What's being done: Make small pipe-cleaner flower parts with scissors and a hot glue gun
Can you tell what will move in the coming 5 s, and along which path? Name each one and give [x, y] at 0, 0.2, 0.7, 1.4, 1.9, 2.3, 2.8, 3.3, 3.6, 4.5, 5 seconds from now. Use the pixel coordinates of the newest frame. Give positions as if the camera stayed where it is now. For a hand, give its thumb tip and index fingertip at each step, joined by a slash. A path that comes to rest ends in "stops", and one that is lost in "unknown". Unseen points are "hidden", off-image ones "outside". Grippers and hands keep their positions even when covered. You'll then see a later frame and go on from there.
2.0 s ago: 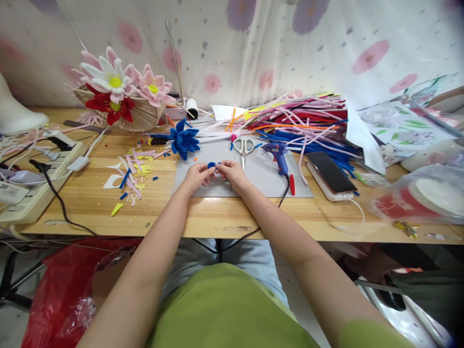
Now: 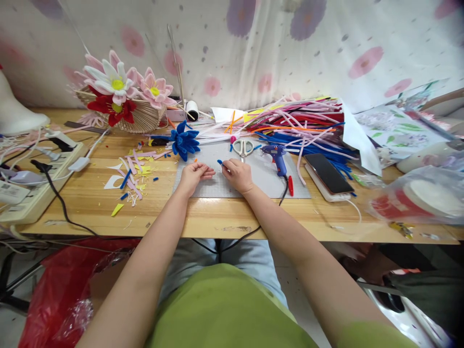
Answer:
small blue pipe-cleaner petal: [220, 162] [220, 162] [221, 163] [211, 169] [211, 171] [209, 170] [209, 170] [209, 169] [208, 170] [210, 169] [210, 164]
left hand: [211, 164]/[208, 168] [213, 168]/[207, 169] [208, 163]/[203, 166] [212, 163]/[210, 168] [215, 167]/[211, 166] [211, 163]/[207, 163] [210, 162]/[199, 163] [209, 163]/[199, 165] [208, 162]/[197, 166] [209, 162]/[199, 169] [214, 163]/[204, 168]
right hand: [223, 165]/[224, 169] [223, 165]/[224, 170] [223, 166]/[223, 170] [214, 173]/[215, 176] [209, 178]/[210, 178] [211, 177]/[209, 177] [207, 178]/[210, 175] [207, 175]/[214, 175] [206, 175]/[212, 176] [207, 173]/[210, 178] [210, 171]/[211, 176]

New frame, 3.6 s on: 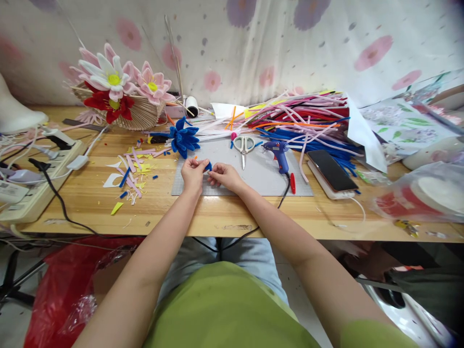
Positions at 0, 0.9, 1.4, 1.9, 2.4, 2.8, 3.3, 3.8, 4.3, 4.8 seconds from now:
small blue pipe-cleaner petal: [208, 167] [210, 166] [210, 161] [211, 165] [215, 171] [216, 170] [219, 166] [220, 171] stops
left hand: [208, 160]/[196, 164] [208, 159]/[199, 166] [214, 161]/[204, 165] [216, 167]/[201, 164] [222, 173]/[207, 167] [213, 160]/[209, 164] [213, 164]/[208, 167] [215, 176]/[219, 174] [217, 178]/[213, 173] [219, 176]/[215, 171]
right hand: [206, 173]/[212, 174] [207, 171]/[210, 176] [210, 169]/[211, 174] [214, 174]/[217, 165] [214, 177]/[211, 170] [215, 174]/[213, 168] [217, 169]/[217, 164] [217, 176]/[216, 170] [215, 182]/[213, 176] [213, 179]/[212, 173]

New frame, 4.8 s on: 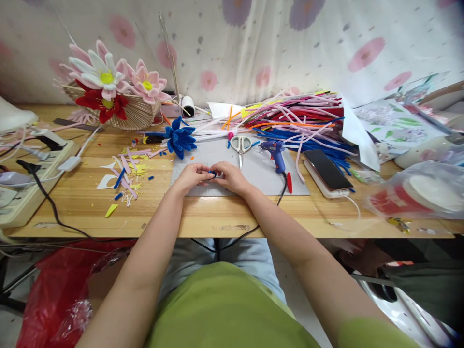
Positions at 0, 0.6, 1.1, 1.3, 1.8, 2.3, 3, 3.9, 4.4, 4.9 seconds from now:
small blue pipe-cleaner petal: [214, 174] [206, 167] [207, 167] [209, 166] [214, 161] [217, 159] [216, 163] stops
left hand: [216, 176]/[211, 172] [207, 166]/[203, 163] [210, 167]/[200, 164] [213, 168]/[207, 160] [216, 160]/[210, 159] [220, 158]/[214, 160] [221, 165]/[215, 166] [218, 160]/[217, 162] [221, 162]/[217, 165] [216, 163]/[215, 165]
right hand: [209, 180]/[209, 174] [217, 163]/[221, 168] [207, 171]/[209, 174] [208, 172]/[212, 173] [210, 166]/[214, 164] [213, 164]/[219, 163] [213, 169]/[219, 167] stops

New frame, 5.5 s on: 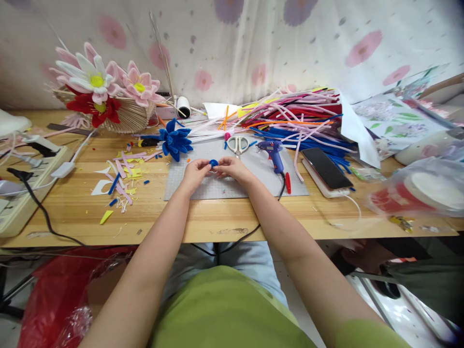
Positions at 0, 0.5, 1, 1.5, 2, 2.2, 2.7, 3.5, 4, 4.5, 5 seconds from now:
small blue pipe-cleaner petal: [214, 162] [212, 163] [209, 162] [206, 163] [208, 165] [208, 165] [209, 167] [213, 166] [211, 165] [203, 160] [203, 164]
blue hot glue gun: [273, 150] [273, 150] [273, 150] [273, 150] [272, 148] [276, 141] [237, 146] [227, 152] [224, 153] [242, 156] [233, 162]
left hand: [215, 165]/[212, 163] [217, 166]/[213, 165] [211, 164]/[208, 164] [208, 165]/[204, 164] [210, 166]/[207, 166] [208, 165]/[207, 167] [210, 166]/[209, 167] [216, 170]/[214, 167] [212, 170]/[210, 171] [208, 165]/[204, 164] [206, 168]/[202, 167]
right hand: [212, 169]/[216, 166] [212, 168]/[217, 168] [222, 164]/[224, 168] [264, 166]/[278, 179] [265, 155]/[270, 154] [265, 148]/[267, 149] [222, 156]/[228, 154] [215, 165]/[220, 162] [212, 164]/[218, 162] [232, 164]/[236, 167] [223, 168]/[226, 168]

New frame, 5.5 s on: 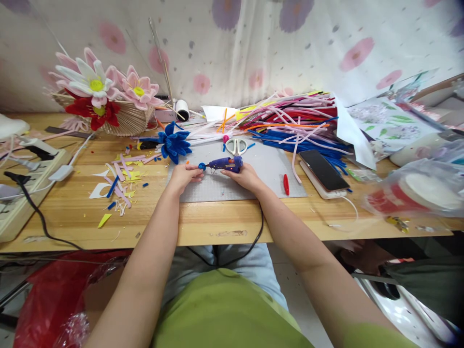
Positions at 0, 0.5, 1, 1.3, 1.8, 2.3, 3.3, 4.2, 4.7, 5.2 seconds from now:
blue hot glue gun: [231, 164] [231, 164] [231, 165] [241, 159] [271, 151] stops
left hand: [205, 171]/[201, 169] [206, 172]/[201, 170] [205, 172]/[202, 170] [205, 171]/[201, 169] [201, 164]/[197, 164] [207, 165]/[202, 165] [212, 172]/[211, 169] [214, 170]/[209, 170] [212, 169]/[208, 170] [206, 163]/[204, 167]
right hand: [221, 171]/[224, 168] [222, 171]/[223, 168] [221, 172]/[224, 169] [231, 164]/[234, 164] [263, 155]/[270, 155] [264, 142]/[276, 133] [212, 167]/[215, 156] [210, 168]/[215, 161] stops

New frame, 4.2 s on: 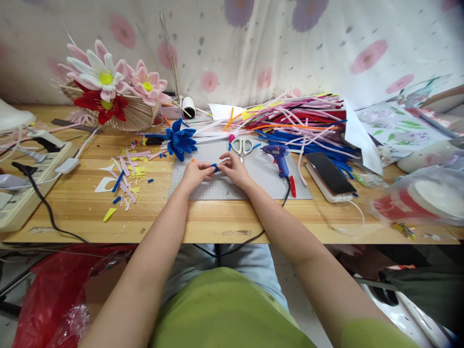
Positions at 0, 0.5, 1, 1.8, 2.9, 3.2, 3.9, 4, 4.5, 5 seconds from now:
left hand: [220, 168]/[215, 168] [218, 168]/[213, 168] [212, 161]/[210, 165] [217, 167]/[212, 167] stops
right hand: [216, 166]/[221, 160] [215, 169]/[220, 161] [217, 168]/[223, 160] [228, 155]/[229, 164] [214, 165]/[213, 169] stops

